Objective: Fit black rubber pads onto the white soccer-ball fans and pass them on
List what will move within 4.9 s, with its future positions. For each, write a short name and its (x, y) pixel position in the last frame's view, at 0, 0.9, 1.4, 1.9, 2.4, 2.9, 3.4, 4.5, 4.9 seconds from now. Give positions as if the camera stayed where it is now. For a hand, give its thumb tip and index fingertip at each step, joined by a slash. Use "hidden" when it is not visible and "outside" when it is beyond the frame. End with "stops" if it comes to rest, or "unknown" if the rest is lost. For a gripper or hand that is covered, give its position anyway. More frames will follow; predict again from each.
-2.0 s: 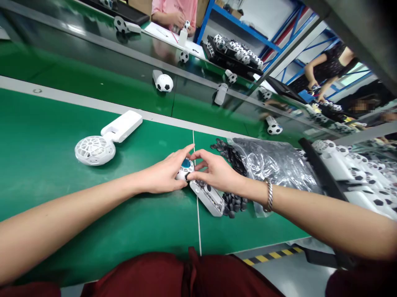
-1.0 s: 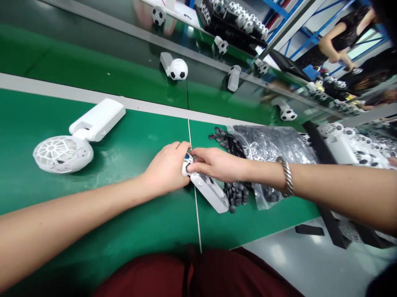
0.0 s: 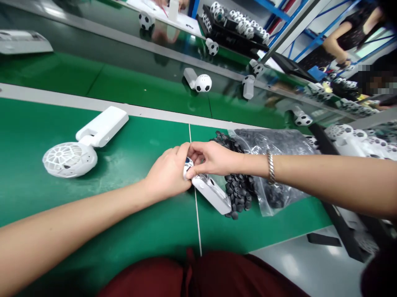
white soccer-ball fan: (205, 186) (218, 100) (217, 41) stops
white soccer-ball fan: (198, 81) (198, 81) (221, 82) (244, 84) (207, 201) (176, 160) (173, 155) (202, 177) (201, 177)
left hand: (189, 173)/(192, 155) (184, 162)/(166, 127) (181, 170)/(177, 137) (186, 175)/(179, 139) (196, 206)/(204, 153) (167, 180)/(169, 157) (167, 163)/(171, 137) (189, 182)/(197, 157) (194, 181)/(200, 157)
right hand: (186, 180)/(188, 162) (196, 132)/(198, 109) (214, 80)/(225, 72) (243, 90)/(251, 84) (219, 198)/(200, 187) (226, 150)/(224, 142) (230, 154)/(224, 154) (220, 177)/(217, 176) (215, 182)/(208, 177)

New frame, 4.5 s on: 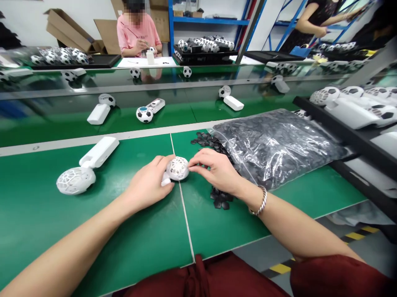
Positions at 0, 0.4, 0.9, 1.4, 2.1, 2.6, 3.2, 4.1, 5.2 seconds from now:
white soccer-ball fan: (172, 172) (171, 171) (171, 169) (175, 169) (164, 164) (164, 166) (163, 167) (166, 166) (170, 165)
black rubber pad: (188, 167) (184, 173) (181, 178) (182, 175) (166, 173) (167, 175) (167, 175) (166, 177) hidden
black rubber pad: hidden hidden hidden hidden (191, 163) (185, 169) (182, 174) (181, 176) (168, 181)
left hand: (170, 181)/(175, 159) (174, 179)/(177, 157) (181, 178)/(178, 159) (181, 178)/(177, 159) (162, 173)/(179, 155) (179, 181)/(178, 156) (182, 181)/(178, 156) (183, 182)/(179, 159) (181, 186)/(184, 168)
right hand: (191, 169)/(189, 169) (188, 175)/(181, 172) (182, 177)/(186, 178) (185, 167)/(190, 161) (193, 163)/(189, 164) (188, 171)/(181, 171) (184, 173)/(184, 173) (194, 158)/(197, 158) (184, 181)/(182, 181)

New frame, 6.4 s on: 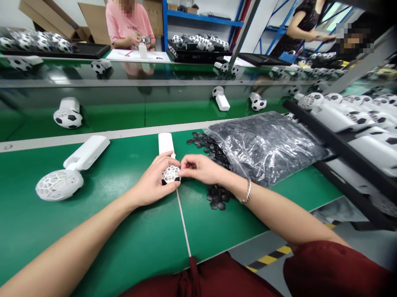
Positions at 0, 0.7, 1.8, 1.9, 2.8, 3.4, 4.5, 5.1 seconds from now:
white soccer-ball fan: (169, 165) (139, 164) (138, 169) (139, 170) (168, 103) (233, 106) stops
white soccer-ball fan: (72, 170) (72, 170) (72, 170) (72, 170) (72, 170) (134, 181) (167, 175) (166, 176)
black rubber pad: (177, 179) (159, 180) hidden hidden hidden hidden hidden hidden
left hand: (176, 182)/(180, 168) (173, 186)/(170, 162) (170, 178)/(173, 164) (170, 178)/(172, 163) (64, 160)/(63, 145) (127, 194)/(141, 175) (171, 183)/(167, 158) (181, 178)/(180, 175)
right hand: (178, 170)/(183, 168) (192, 146)/(191, 144) (168, 176)/(173, 170) (167, 174)/(173, 167) (179, 103)/(182, 109) (210, 154)/(207, 152) (198, 155)/(197, 156) (186, 175)/(180, 176)

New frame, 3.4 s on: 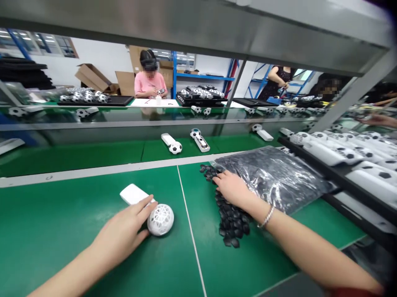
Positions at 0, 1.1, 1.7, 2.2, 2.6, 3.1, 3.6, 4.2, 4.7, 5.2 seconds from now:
white soccer-ball fan: (151, 211) (181, 206) (182, 206) (179, 208) (179, 207) (180, 207) (180, 205) stops
black rubber pad: hidden hidden (198, 206) (197, 204) (195, 211) (192, 211) (189, 209) (182, 211) stops
black rubber pad: hidden hidden hidden hidden hidden hidden hidden (206, 194) (199, 212) (196, 210)
left hand: (145, 225)/(158, 205) (186, 215)/(182, 189) (196, 209)/(194, 206) (191, 215)/(187, 191) (189, 213)/(186, 191) (191, 213)/(186, 192) (186, 213)/(185, 191) (173, 205)/(191, 191) (194, 221)/(192, 193) (195, 213)/(192, 194)
right hand: (218, 186)/(216, 183) (208, 186)/(207, 187) (201, 206)/(195, 207) (202, 206)/(191, 200) (198, 212)/(195, 211) (195, 212)/(196, 212) (209, 187)/(212, 188) (208, 199)/(204, 197) (200, 213)/(198, 213) (196, 209)/(201, 206)

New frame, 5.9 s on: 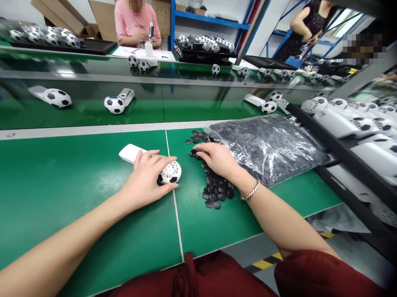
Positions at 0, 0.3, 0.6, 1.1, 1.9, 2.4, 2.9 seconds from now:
white soccer-ball fan: (161, 167) (161, 167) (164, 166) (165, 169) (168, 169) (164, 162) (171, 167)
black rubber pad: (174, 179) (173, 180) (170, 181) (164, 188) hidden hidden hidden
black rubber pad: (194, 153) (195, 155) (189, 160) (180, 184) (177, 188) hidden hidden
black rubber pad: hidden hidden hidden hidden hidden (194, 156) (176, 175)
left hand: (177, 184)/(176, 160) (175, 185)/(176, 160) (173, 185)/(179, 160) (177, 194)/(182, 169) (173, 190)/(183, 170) (172, 186)/(168, 161) (164, 189)/(175, 168)
right hand: (198, 153)/(194, 151) (198, 160)/(194, 158) (190, 163)/(187, 162) (184, 182)/(182, 185) (187, 153)/(187, 152) (194, 155)/(190, 152) (181, 176)/(175, 177)

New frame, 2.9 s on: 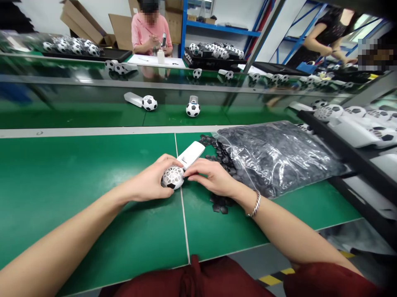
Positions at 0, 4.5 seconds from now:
white soccer-ball fan: (180, 168) (198, 100)
left hand: (173, 190)/(183, 170) (259, 240)/(255, 222)
right hand: (189, 178)/(184, 178) (221, 148)/(214, 140)

